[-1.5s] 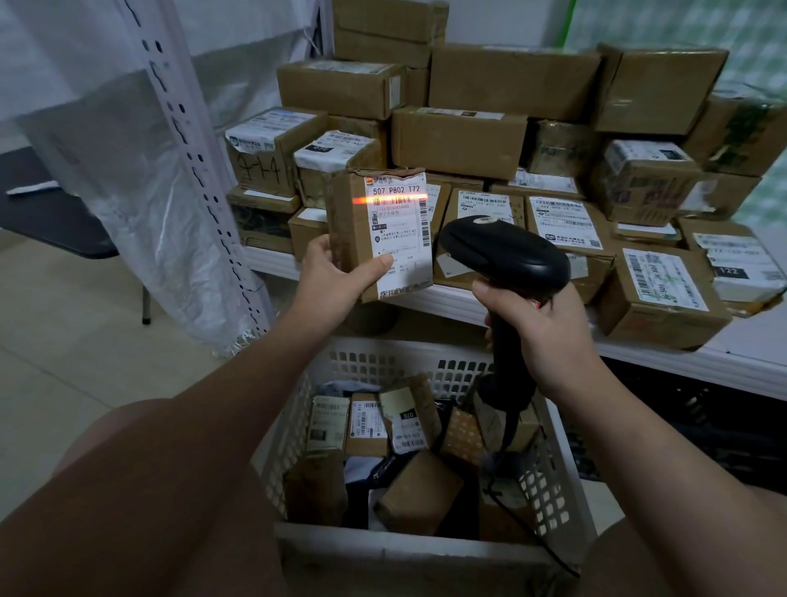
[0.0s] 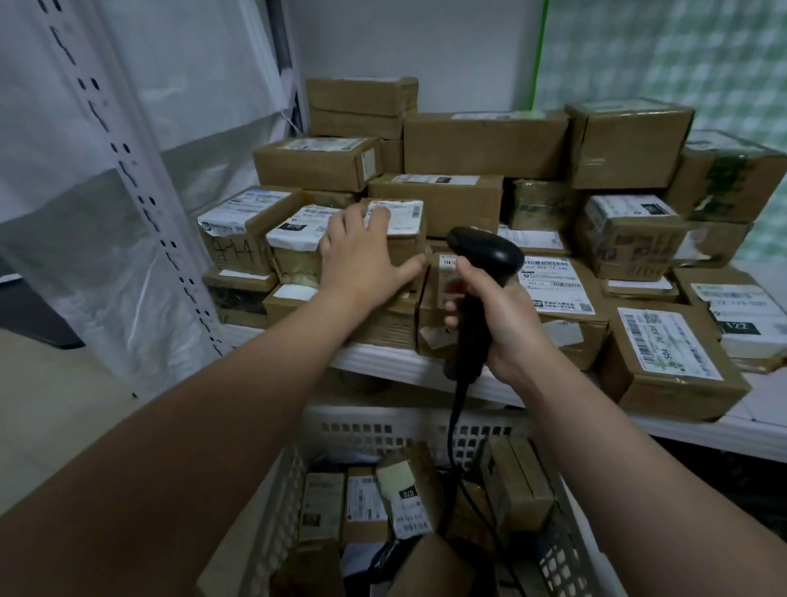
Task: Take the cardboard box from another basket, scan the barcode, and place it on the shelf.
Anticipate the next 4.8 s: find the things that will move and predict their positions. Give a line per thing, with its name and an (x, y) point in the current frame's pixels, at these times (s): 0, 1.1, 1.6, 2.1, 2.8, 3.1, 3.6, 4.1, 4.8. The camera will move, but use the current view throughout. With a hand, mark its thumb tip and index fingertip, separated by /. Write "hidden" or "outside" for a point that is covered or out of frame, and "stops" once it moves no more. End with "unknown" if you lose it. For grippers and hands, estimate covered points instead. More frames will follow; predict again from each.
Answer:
black barcode scanner: (482, 277) (492, 487) (486, 483) (458, 451) (445, 400) (446, 422) (449, 422) (534, 367) (618, 250)
cardboard box with 070 label: (411, 490) (418, 489) (413, 495) (390, 470) (356, 370) (336, 361) (329, 365) (399, 320) (512, 231)
left hand: (422, 251)/(383, 209) (407, 497)/(403, 454) (408, 528)/(391, 449) (381, 497)/(350, 410) (369, 433)/(334, 415) (360, 423)/(320, 396) (356, 425)/(317, 394) (401, 382)/(369, 340) (511, 203)/(482, 236)
right hand: (453, 261)/(447, 266) (468, 487)/(470, 500) (464, 483)/(465, 497) (426, 448)/(433, 446) (402, 413)/(407, 396) (401, 432)/(411, 430) (403, 431)/(412, 429) (484, 375)/(493, 340) (597, 234)/(568, 230)

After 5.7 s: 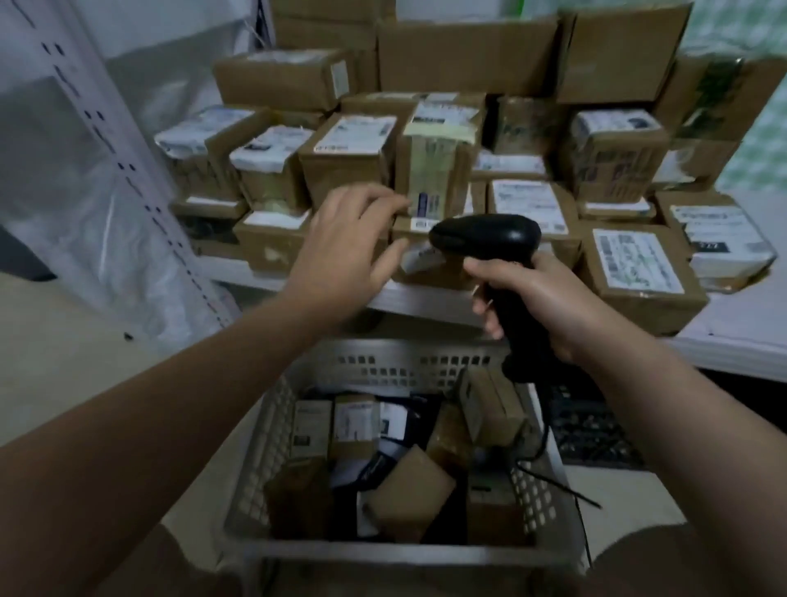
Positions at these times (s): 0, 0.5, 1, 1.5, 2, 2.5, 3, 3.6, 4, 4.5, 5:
black barcode scanner: (499, 261) (407, 392) (372, 416) (373, 386) (444, 323) (459, 333) (432, 325) (408, 349) (411, 348) (408, 350) (479, 325)
15H cardboard box with green patterned tape: (298, 497) (298, 497) (301, 500) (333, 444) (331, 331) (362, 331) (351, 380) (308, 345) (308, 344) (307, 341) (365, 279)
left hand: (400, 240)/(400, 201) (326, 433)/(321, 411) (337, 490)/(318, 465) (355, 433)/(328, 400) (313, 355)/(299, 290) (347, 388)/(325, 298) (344, 377)/(348, 346) (325, 349)/(316, 327) (326, 350)/(313, 326) (324, 344)/(309, 330) (343, 287)/(329, 264)
right hand: (463, 264)/(461, 278) (381, 402)/(385, 415) (349, 427)/(356, 435) (351, 401)/(356, 408) (408, 326)/(411, 322) (420, 322)/(421, 310) (395, 341)/(392, 326) (376, 358)/(386, 362) (379, 355)/(385, 367) (378, 357)/(377, 357) (418, 345)/(444, 288)

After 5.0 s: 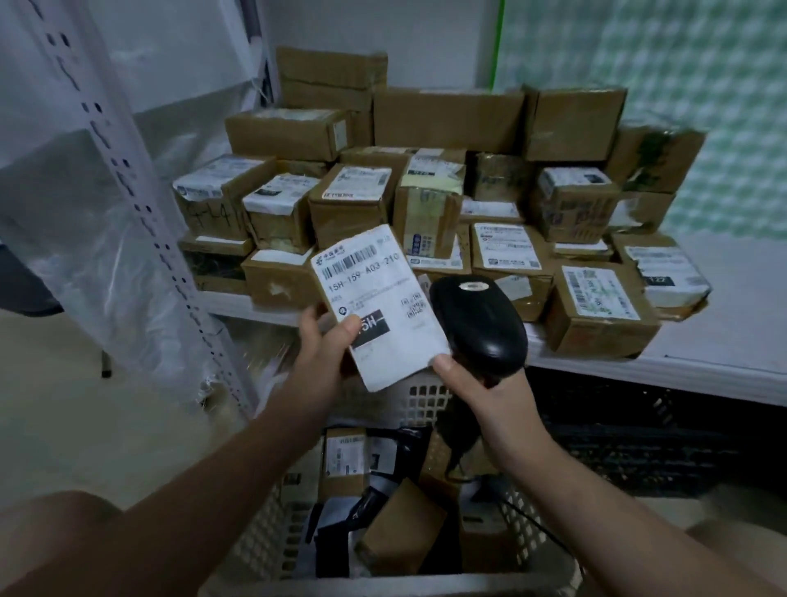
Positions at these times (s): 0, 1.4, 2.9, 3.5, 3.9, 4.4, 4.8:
black barcode scanner: (475, 346) (756, 253) (516, 427) (542, 426) (538, 429) (469, 415) (451, 360)
15H cardboard box with green patterned tape: (378, 308) (665, 224) (678, 231) stops
small taped 15H cardboard box: (481, 445) (481, 445) (481, 445) (481, 423) (464, 432) (426, 423) (369, 380)
left hand: (355, 316)/(336, 296) (666, 254)/(676, 202) (435, 433)/(439, 414) (471, 462)/(500, 426) (453, 440)/(488, 425) (423, 410)/(421, 416) (364, 386)/(361, 374)
right hand: (426, 363)/(443, 315) (716, 244)/(720, 241) (506, 455)/(513, 453) (527, 441)/(533, 442) (527, 449)/(533, 449) (450, 437)/(451, 424) (421, 368)/(426, 365)

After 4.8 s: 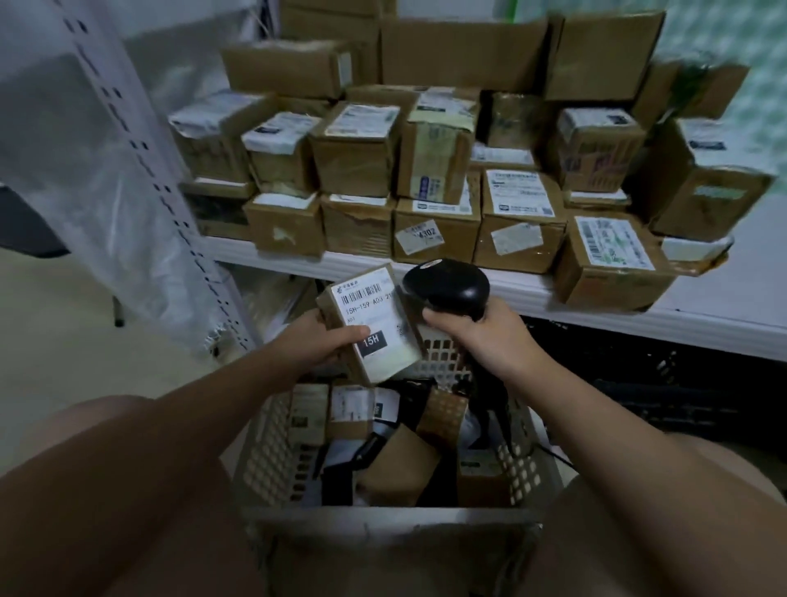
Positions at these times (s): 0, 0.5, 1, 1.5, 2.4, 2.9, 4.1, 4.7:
black barcode scanner: (455, 304) (446, 333) (453, 330) (597, 240) (610, 113) (603, 162) (513, 397) (479, 364)
small taped 15H cardboard box: (373, 325) (359, 335) (371, 334) (485, 213) (521, 136) stops
15H cardboard box with dotted orange tape: (443, 415) (443, 415) (443, 415) (443, 415) (443, 415) (443, 415) (446, 412) (413, 378)
left hand: (367, 331)/(365, 319) (363, 335)/(355, 324) (372, 333)/(364, 320) (460, 194)/(429, 174) (496, 120)/(511, 113) (506, 162)/(508, 146) (462, 442)/(435, 404) (395, 387)/(380, 366)
right hand: (425, 311)/(430, 309) (419, 345)/(428, 349) (426, 340)/(426, 332) (534, 244)/(559, 206) (572, 131)/(576, 118) (560, 174)/(558, 177) (502, 413)/(505, 417) (463, 385)/(470, 395)

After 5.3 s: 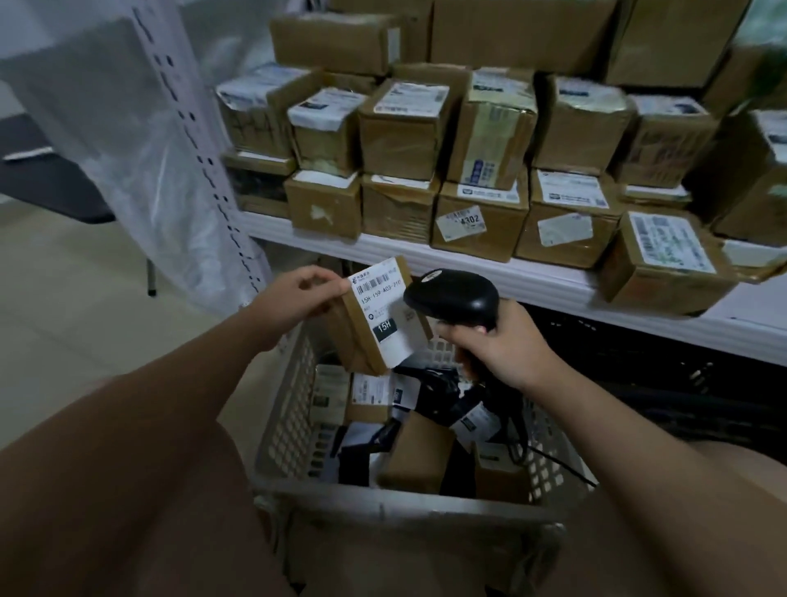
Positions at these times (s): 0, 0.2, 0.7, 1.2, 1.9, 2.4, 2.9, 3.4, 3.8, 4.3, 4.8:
black barcode scanner: (462, 313) (472, 324) (496, 334) (522, 308) (747, 176) outside outside (664, 302) (520, 387) (493, 403) (478, 393)
15H cardboard box with dotted orange tape: (376, 315) (379, 317) (383, 319) (413, 283) (620, 155) (720, 193) (694, 204) (704, 213) stops
plain cardboard box with 502 label: (416, 454) (416, 454) (416, 454) (416, 454) (416, 454) (416, 454) (416, 454) (416, 454) (416, 454) (429, 450) (409, 420)
left hand: (348, 285)/(346, 288) (348, 291)/(347, 292) (357, 291)/(355, 292) (360, 251)/(373, 257) (592, 139)/(570, 161) (723, 128)/(690, 111) (712, 208)/(706, 172) (574, 295)/(573, 262) (426, 413)/(423, 390) (453, 471)/(434, 421) (430, 427)/(397, 388)
right hand: (438, 328)/(446, 330) (445, 338)/(451, 340) (468, 345)/(469, 342) (485, 321)/(498, 291) (698, 165)/(714, 152) (778, 242)/(786, 231) (754, 221)/(760, 211) (614, 313)/(627, 301) (504, 400)/(516, 396) (479, 414)/(482, 417) (464, 407)/(467, 406)

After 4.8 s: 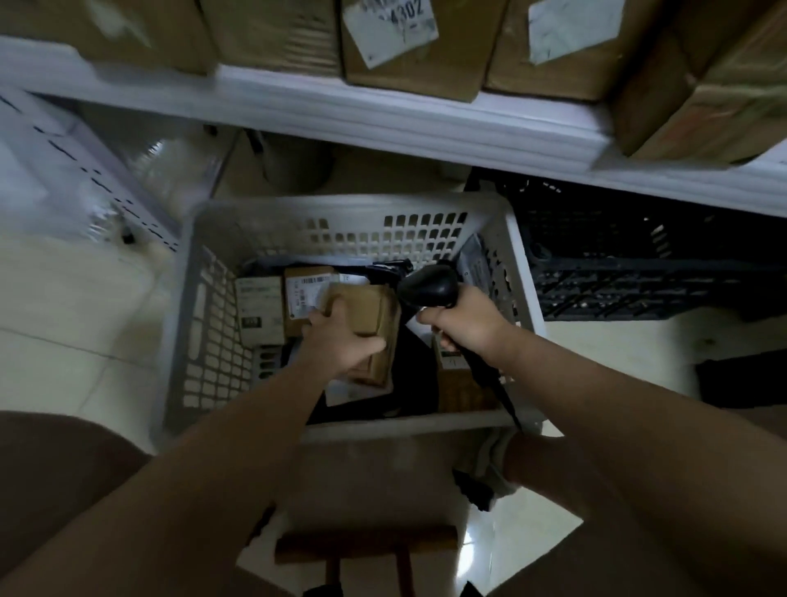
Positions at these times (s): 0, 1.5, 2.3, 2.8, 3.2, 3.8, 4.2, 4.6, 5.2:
black barcode scanner: (438, 298) (465, 213) (445, 209) (451, 218) (464, 211) (422, 233) (398, 241) (383, 279) (402, 274)
plain cardboard box with 502 label: (360, 330) (326, 246) (328, 250) (325, 301) (313, 234) (313, 256) (296, 263) (268, 255) (277, 251)
left hand: (383, 338)/(339, 296) (292, 222)/(308, 233) (330, 268)/(293, 193) (279, 288)/(316, 213) (277, 270)/(278, 208) (283, 230)/(258, 199) (304, 267)/(234, 193) (270, 263)/(215, 208) (285, 262)/(226, 205)
right hand: (421, 317)/(425, 317) (407, 240)/(414, 200) (389, 253)/(410, 216) (395, 275)/(384, 222) (400, 234)/(400, 196) (372, 266)/(371, 234) (350, 277)/(349, 248) (338, 310)/(344, 296) (360, 304)/(364, 296)

